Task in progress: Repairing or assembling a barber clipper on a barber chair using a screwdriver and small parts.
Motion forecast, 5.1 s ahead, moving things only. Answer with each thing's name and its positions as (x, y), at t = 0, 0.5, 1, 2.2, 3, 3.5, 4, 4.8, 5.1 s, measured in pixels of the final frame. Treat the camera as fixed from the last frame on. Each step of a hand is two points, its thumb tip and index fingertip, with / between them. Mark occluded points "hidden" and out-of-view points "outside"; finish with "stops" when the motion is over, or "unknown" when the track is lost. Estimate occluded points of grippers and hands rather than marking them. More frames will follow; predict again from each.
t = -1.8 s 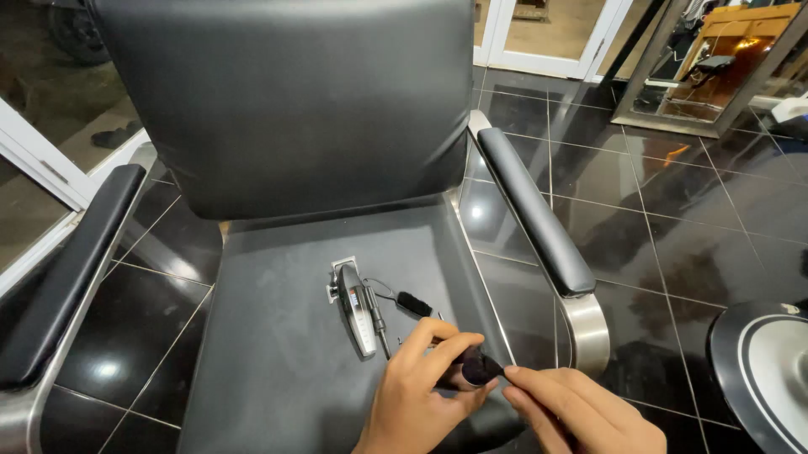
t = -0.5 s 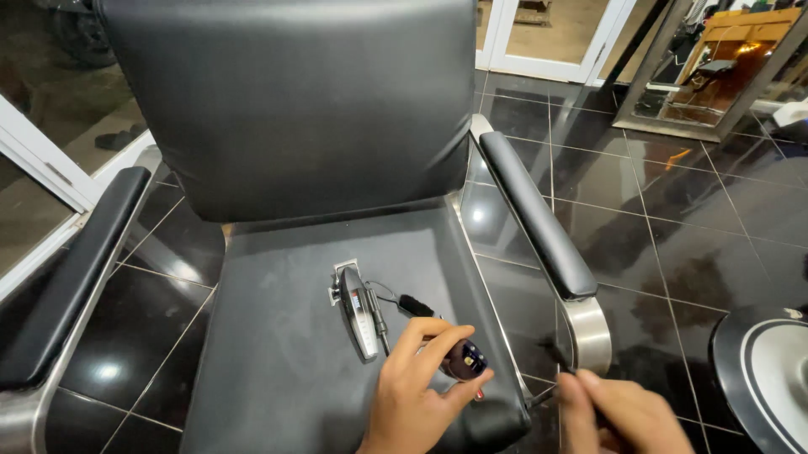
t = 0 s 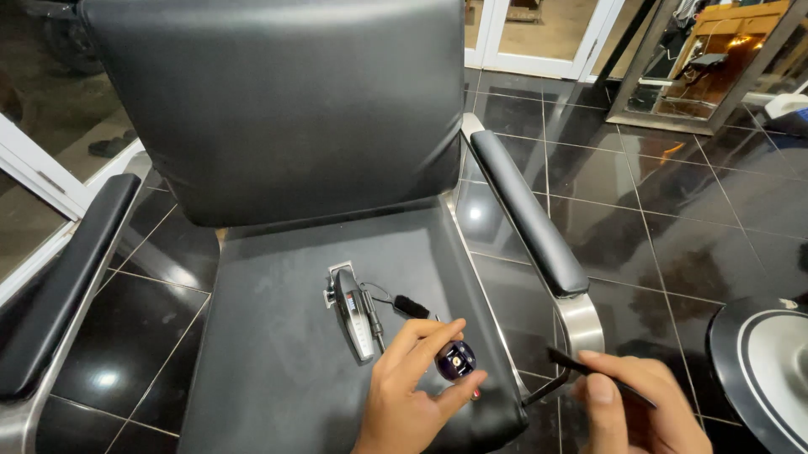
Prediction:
blue and silver trimmer body: (453, 359) (436, 349) (406, 343) (408, 347) (428, 367) (429, 367) (431, 373) (432, 375) (427, 370)
small black cleaning brush: (583, 370) (503, 364) (440, 371) (458, 372) stops
red-handled screwdriver: (475, 392) (475, 392) (475, 392) (465, 357) (477, 425) (469, 425) (461, 425) (463, 427) (478, 427)
left hand: (482, 377)/(462, 321) (465, 359)/(444, 318) (426, 346)/(419, 318) (435, 352)/(422, 324) (452, 366)/(442, 342) (449, 369)/(438, 342) (435, 380)/(439, 350) (434, 388)/(439, 352) (435, 375)/(436, 347)
right hand: (596, 373)/(594, 354) (527, 364)/(521, 350) (456, 392)/(447, 346) (479, 361)/(485, 349) (515, 453)/(526, 439) unknown

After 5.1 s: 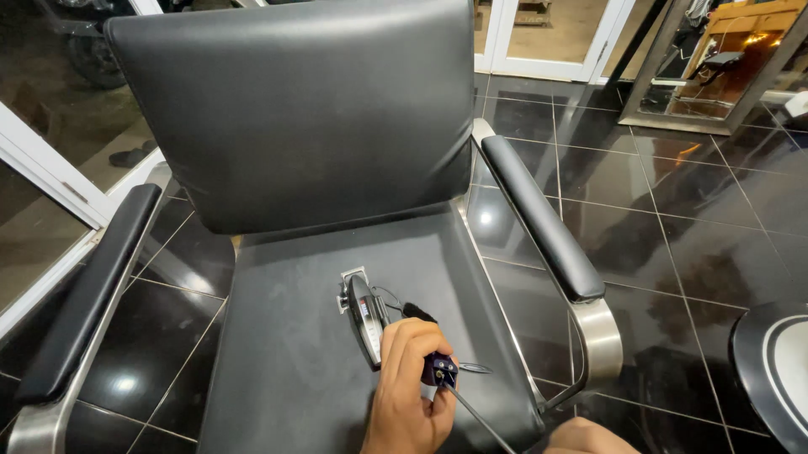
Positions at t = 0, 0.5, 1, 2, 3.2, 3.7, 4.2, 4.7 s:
blue and silver trimmer body: (437, 371) (440, 376) (438, 377) (423, 359) (425, 354) (429, 344) (431, 345) (464, 387)
red-handled screwdriver: (489, 428) (479, 428) (474, 431) (467, 337) (457, 341) (457, 345) (460, 349) (453, 338)
left hand: (445, 376)/(445, 347) (446, 384)/(450, 353) (446, 380)/(446, 355) (447, 361)/(427, 329) (413, 334)/(433, 319) (444, 363)/(425, 298) (452, 379)/(428, 297) (481, 416)/(482, 357)
right hand: (503, 445)/outside (494, 445)/outside outside (479, 352)/(492, 342) (463, 358)/(476, 349) (468, 359)/(478, 353) stops

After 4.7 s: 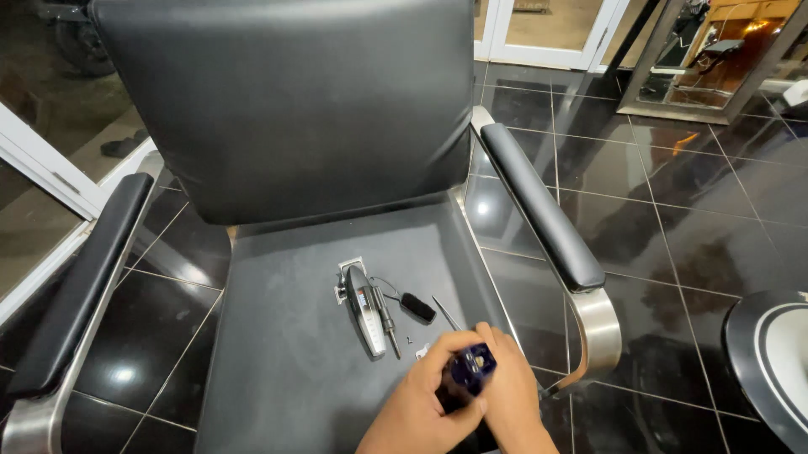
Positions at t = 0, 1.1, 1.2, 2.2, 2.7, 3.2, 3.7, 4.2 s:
blue and silver trimmer body: (466, 376) (472, 382) (471, 383) (443, 361) (434, 356) (455, 361) (453, 372) (447, 366)
left hand: (482, 404)/(484, 346) (489, 422)/(489, 347) (489, 425)/(491, 353) (440, 398)/(463, 321) (435, 392)/(453, 321) (466, 383)/(468, 338) (462, 392)/(470, 353) (457, 380)/(465, 347)
right hand: (470, 351)/(475, 341) (459, 367)/(473, 346) (464, 356)/(474, 345) (471, 362)/(478, 342) (469, 350)/(479, 340) (469, 370)/(463, 342) (472, 357)/(474, 345) (496, 388)/(498, 372)

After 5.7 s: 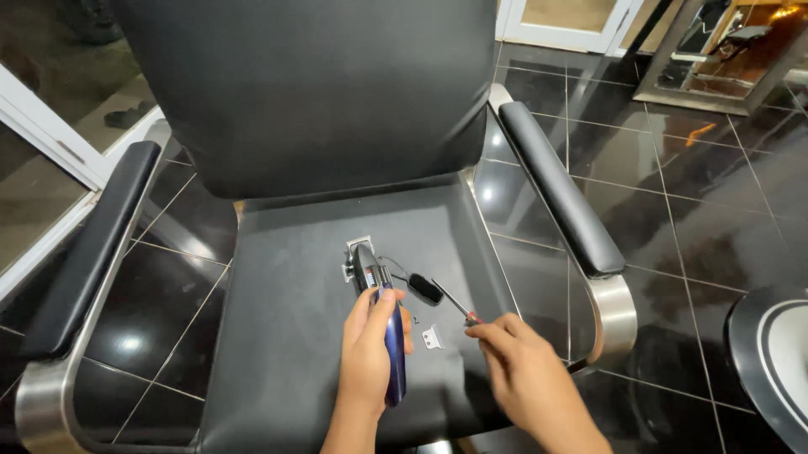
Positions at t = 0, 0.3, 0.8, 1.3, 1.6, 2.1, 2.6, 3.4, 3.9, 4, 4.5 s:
blue and silver trimmer body: (394, 349) (390, 354) (368, 345) (356, 376) (342, 364) (341, 345) (339, 360) stops
small black cleaning brush: (473, 323) (445, 327) (442, 322) (447, 320) (452, 318) (479, 343) (504, 369) (527, 364) (532, 382) (533, 388) (525, 390)
flat silver blade plate: (431, 337) (431, 337) (431, 337) (437, 341) (436, 339) (456, 355) (473, 361) (489, 358) (497, 371) stops
left hand: (386, 292)/(405, 298) (375, 306)/(400, 311) (388, 348)/(347, 325) (360, 344)/(340, 344) (335, 333)/(307, 314) (362, 342)/(329, 315) (480, 386)/(473, 338) (484, 365)/(494, 340) (497, 393)/(504, 354) stops
right hand: (481, 347)/(470, 328) (450, 357)/(444, 326) (424, 354)/(439, 321) (440, 348)/(445, 322) (444, 343)/(449, 319) (468, 361)/(469, 334) (489, 367)/(482, 344) (531, 375)/(523, 357) (537, 386)/(523, 378) (530, 398)/(514, 397) (529, 390)/(518, 387)

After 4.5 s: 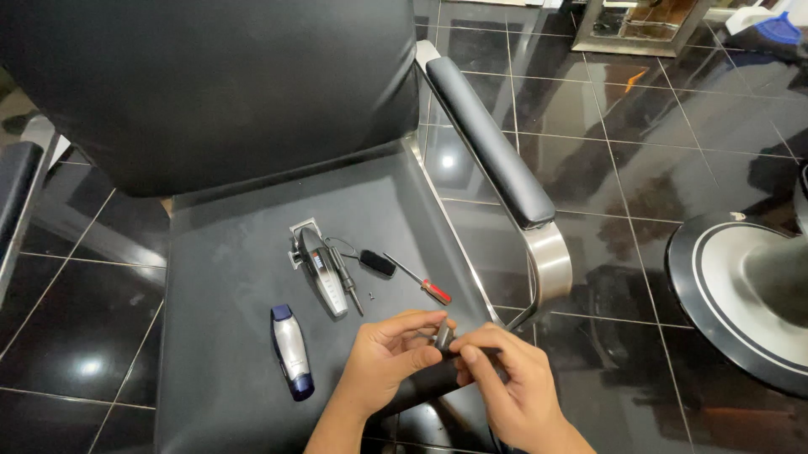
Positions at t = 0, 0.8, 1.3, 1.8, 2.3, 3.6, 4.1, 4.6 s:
small black cleaning brush: (467, 348) (482, 355) (475, 348) (472, 333) hidden hidden hidden hidden
flat silver blade plate: (442, 335) (456, 348) (449, 339) (406, 333) (364, 327) (406, 294) stops
black and silver cutter assembly: (295, 259) (295, 259) (295, 259) (295, 259) (295, 259) (295, 259) (295, 259) (399, 260)
left hand: (439, 355)/(447, 315) (450, 369)/(459, 337) (446, 354)/(450, 324) (447, 402)/(447, 377) (380, 332)/(368, 304) (337, 322)/(299, 295) (375, 302)/(371, 298) (404, 316)/(386, 302)
right hand: (471, 347)/(461, 346) (472, 348)/(464, 354) (466, 344)/(460, 343) (472, 323)/(469, 336) (417, 302)/(415, 321) (388, 355)/(369, 312) (376, 315)/(375, 290) (396, 292)/(401, 283)

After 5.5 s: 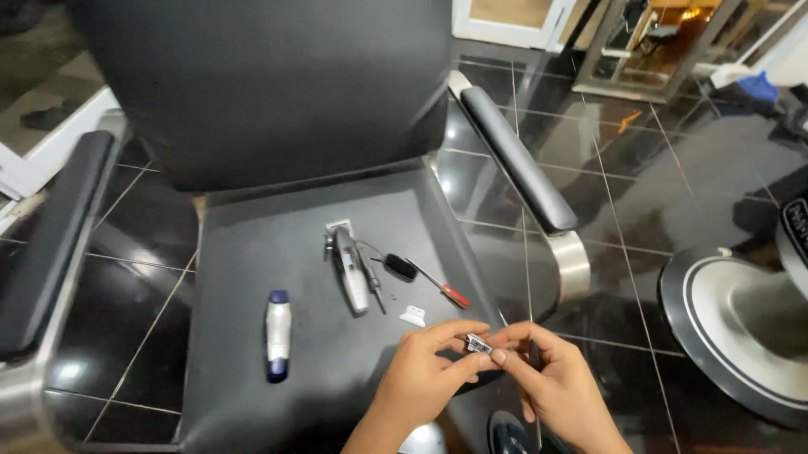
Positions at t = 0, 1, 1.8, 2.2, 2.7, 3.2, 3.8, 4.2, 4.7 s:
small black cleaning brush: (528, 353) (557, 308) (557, 315) (557, 313) (545, 325) (553, 316) (535, 324) (541, 322) (532, 324)
black and silver cutter assembly: (477, 344) (543, 276) (553, 293) (545, 297) (538, 303) stops
left hand: (486, 358)/(486, 328) (535, 323)/(531, 287) (534, 336)/(535, 300) (532, 334)/(524, 304) (520, 336)/(526, 307) (524, 337)/(522, 308) (520, 343)/(521, 311) (528, 342)/(518, 311) (521, 342)/(514, 310)
right hand: (498, 354)/(486, 346) (564, 294)/(538, 291) (590, 293)/(561, 311) (575, 287)/(560, 304) (582, 302)/(554, 315) (570, 294)/(555, 307) (551, 317)/(538, 326) (565, 315)/(555, 324) (559, 321)/(550, 332)

